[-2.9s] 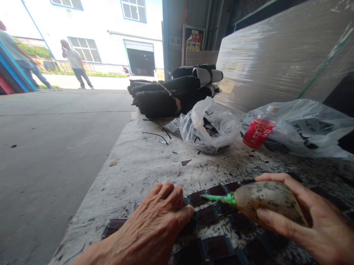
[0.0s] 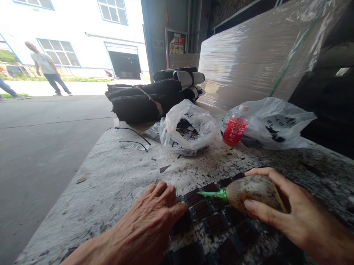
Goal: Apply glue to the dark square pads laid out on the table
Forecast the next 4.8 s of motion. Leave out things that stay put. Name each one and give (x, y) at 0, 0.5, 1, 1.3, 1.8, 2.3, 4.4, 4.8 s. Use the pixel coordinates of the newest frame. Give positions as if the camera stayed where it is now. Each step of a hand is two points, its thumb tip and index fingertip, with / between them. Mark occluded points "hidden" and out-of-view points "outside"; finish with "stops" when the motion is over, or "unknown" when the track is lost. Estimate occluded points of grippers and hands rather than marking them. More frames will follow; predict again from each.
glue squeeze bottle with green nozzle: (252, 195) (256, 194) (260, 192) (259, 193) (255, 193) (253, 195) (271, 189) (276, 188)
right hand: (247, 196)/(246, 179) (251, 195)/(252, 177) (258, 194)/(256, 177) (254, 194)/(254, 177) (252, 196)/(250, 178) (250, 199)/(248, 181) (267, 190)/(264, 175) (274, 190)/(269, 175)

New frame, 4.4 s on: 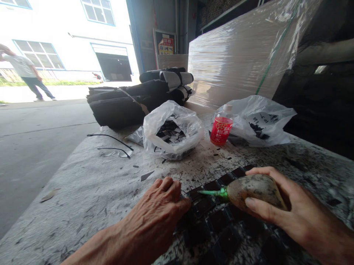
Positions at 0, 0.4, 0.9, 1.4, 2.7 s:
glue squeeze bottle with green nozzle: (252, 193) (257, 191) (262, 189) (259, 191) (277, 185)
right hand: (248, 195)/(247, 177) (254, 194)/(251, 177) (258, 192)/(257, 175) (257, 195)/(254, 177) (277, 186)/(272, 172)

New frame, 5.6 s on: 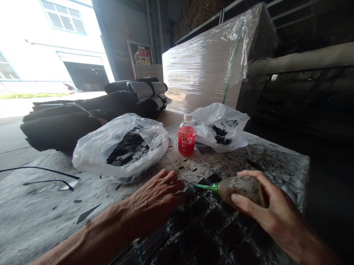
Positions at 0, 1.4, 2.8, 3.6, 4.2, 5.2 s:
glue squeeze bottle with green nozzle: (238, 191) (248, 191) (257, 189) (257, 191) (261, 189) (274, 185)
right hand: (237, 192)/(239, 178) (248, 191)/(248, 179) (257, 185)/(258, 178) (257, 188)/(257, 178) (261, 185)/(261, 178) (274, 182)/(274, 174)

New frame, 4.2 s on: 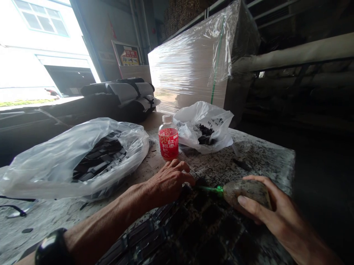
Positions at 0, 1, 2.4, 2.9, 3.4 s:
glue squeeze bottle with green nozzle: (243, 196) (257, 190) hidden hidden outside
right hand: (242, 192)/(244, 182) (256, 187)/(258, 177) unknown

